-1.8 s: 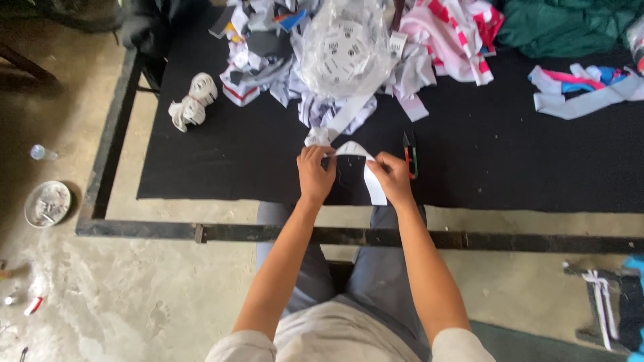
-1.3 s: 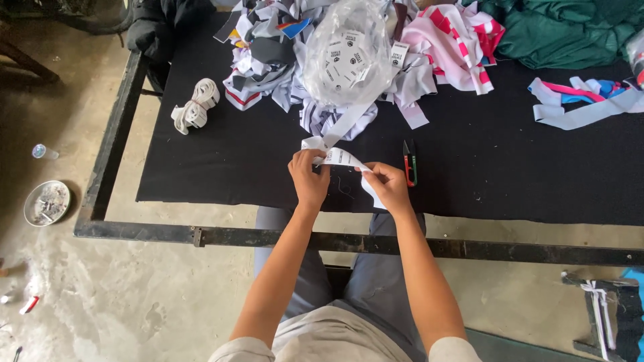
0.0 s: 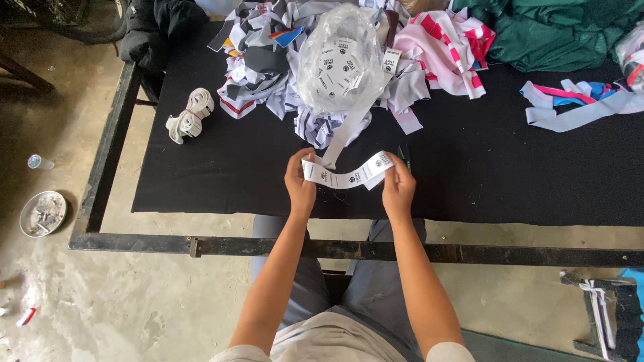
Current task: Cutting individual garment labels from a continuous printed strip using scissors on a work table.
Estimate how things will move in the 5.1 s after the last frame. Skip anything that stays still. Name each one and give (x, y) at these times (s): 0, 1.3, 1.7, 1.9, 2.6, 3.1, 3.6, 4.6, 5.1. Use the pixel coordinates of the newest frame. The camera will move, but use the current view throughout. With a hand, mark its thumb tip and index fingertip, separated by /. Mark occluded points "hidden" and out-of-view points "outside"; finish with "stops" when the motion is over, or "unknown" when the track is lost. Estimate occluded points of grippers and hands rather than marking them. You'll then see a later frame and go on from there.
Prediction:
white printed label strip: (337, 173) (347, 172) (339, 171) (341, 170) (342, 168) (340, 158) (355, 167) (376, 163) (359, 153)
left hand: (311, 156)/(311, 151) (334, 179)/(342, 155) (322, 163)/(315, 145) (330, 165)/(324, 151) (341, 181)/(331, 148) (334, 174)/(332, 156) (356, 182)/(345, 157) (336, 167)/(333, 169) (328, 165)/(326, 155)
right hand: (388, 165)/(381, 154) (357, 181)/(350, 178) (350, 194)/(342, 196) (349, 196)/(340, 197) (343, 198)/(335, 189) (348, 191)/(340, 176) (376, 172)/(368, 155) (427, 160)/(428, 139) (363, 182)/(369, 149)

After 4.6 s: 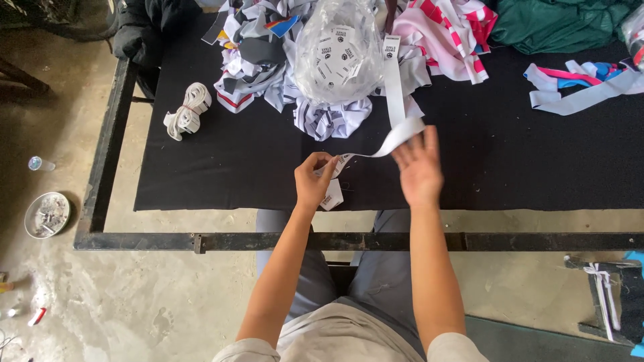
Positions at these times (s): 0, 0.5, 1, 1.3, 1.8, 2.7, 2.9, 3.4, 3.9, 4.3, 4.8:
white printed label strip: (377, 153) (360, 143) (355, 138) (343, 149) (343, 141) (346, 144) (351, 138) (356, 140) (370, 144) (352, 139) (363, 140)
left hand: (337, 159)/(334, 161) (329, 157)/(326, 147) (374, 176)/(373, 158) (339, 316)/(405, 249) (345, 242)/(376, 196) (389, 188)/(405, 168) (373, 173)/(357, 136) (362, 176)/(350, 149) (354, 175)/(349, 155) (349, 172)/(345, 150) (348, 169)/(344, 149)
right hand: (429, 148)/(430, 126) (365, 173)/(370, 139) (363, 165)/(352, 158) (362, 168)/(351, 156) (361, 162)/(350, 151) (368, 163)/(354, 152) (363, 169)/(357, 152) (375, 160)/(365, 149) (391, 155)/(386, 139) (358, 169)/(352, 150) (366, 166)/(365, 142)

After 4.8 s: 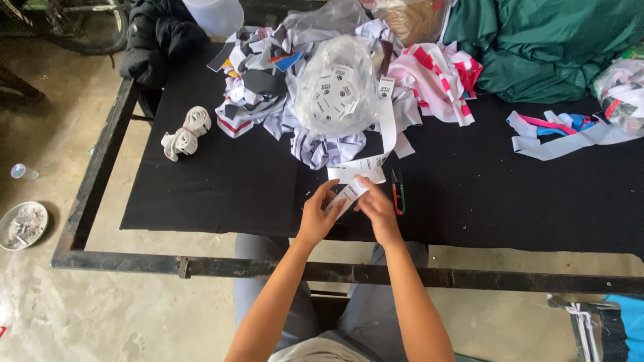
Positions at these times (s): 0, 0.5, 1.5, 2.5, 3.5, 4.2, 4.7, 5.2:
white printed label strip: (357, 175) (360, 174) (356, 177) (374, 181) (374, 182) (357, 173) (352, 174) (352, 174)
red and green thread snips: (397, 192) (397, 192) (397, 192) (397, 192) hidden (397, 189) (382, 189) (366, 205)
left hand: (342, 202)/(338, 182) (346, 205)/(341, 183) (340, 199)/(333, 178) (339, 198)/(338, 202) (343, 200)/(326, 172) (348, 199)/(346, 185) (342, 201)/(335, 176) (343, 205)/(327, 172)
right hand: (360, 200)/(360, 177) (365, 197)/(371, 172) (346, 206)/(345, 183) (423, 190)/(419, 170) (393, 187)/(389, 173) (381, 201)/(395, 189) (388, 199)/(382, 193) (353, 202)/(349, 184)

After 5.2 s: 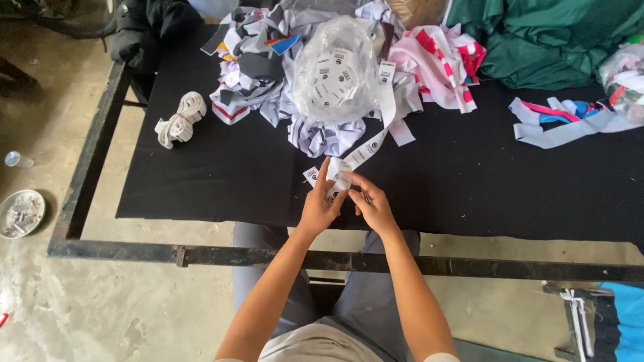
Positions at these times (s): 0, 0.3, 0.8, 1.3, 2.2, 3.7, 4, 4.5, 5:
white printed label strip: (350, 162) (354, 161) (362, 168) (377, 167) (369, 165) (365, 157) stops
red and green thread snips: (364, 194) (382, 186) (407, 181) (411, 179) (399, 183) (369, 178) (363, 181) (360, 185) (360, 185)
left hand: (341, 194)/(325, 160) (344, 197)/(332, 163) (341, 194)/(339, 172) (344, 197)/(345, 183) (342, 191)/(345, 168) (336, 184)/(333, 165) (340, 188)/(337, 166) (343, 193)/(343, 170) (345, 193)/(344, 171)
right hand: (351, 191)/(347, 172) (362, 183)/(356, 169) (385, 176)/(382, 160) (392, 174)/(397, 156) (379, 178)/(379, 158) (367, 179)/(363, 176) (363, 178)/(363, 185) (355, 181)/(359, 189) (355, 181)/(359, 190)

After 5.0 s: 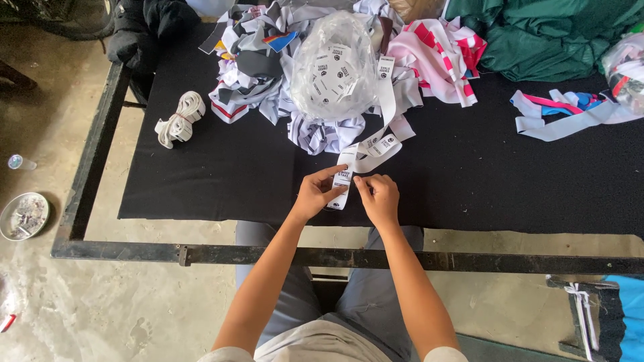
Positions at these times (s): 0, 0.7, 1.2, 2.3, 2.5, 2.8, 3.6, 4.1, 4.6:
red and green thread snips: (359, 182) (359, 182) (360, 182) (358, 183) (357, 183) (357, 183) (357, 183) (374, 183) (385, 192)
right hand: (354, 177)/(359, 187) (354, 178)/(361, 188) (354, 177)/(361, 186) (350, 178)/(357, 186) (350, 179)/(357, 186) (351, 178)/(358, 186) (351, 178)/(359, 186) (380, 174)/(376, 176) (343, 188)/(347, 188)

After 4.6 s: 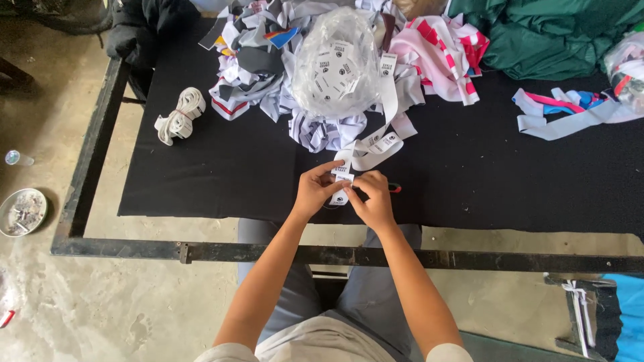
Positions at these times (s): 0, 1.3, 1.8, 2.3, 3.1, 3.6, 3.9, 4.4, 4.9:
white printed label strip: (369, 153) (385, 137) (377, 154) (368, 161) (356, 163) (349, 161) (349, 162) (357, 164) (375, 161)
single cut white garment label: (340, 191) (339, 50) hidden hidden hidden hidden hidden hidden hidden
left hand: (347, 185)/(341, 163) (339, 177)/(342, 173) (327, 172)/(327, 156) (315, 171)/(318, 157) (340, 178)/(330, 155) (342, 183)/(338, 157) (343, 184)/(335, 156) (339, 176)/(337, 162) (339, 176)/(337, 175)
right hand: (345, 187)/(348, 187) (354, 136)/(358, 126) (341, 190)/(339, 169) (373, 174)/(379, 152) (354, 181)/(353, 164) (350, 186)/(344, 172) (356, 184)/(348, 169) (362, 179)/(362, 159) (389, 173)/(401, 151)

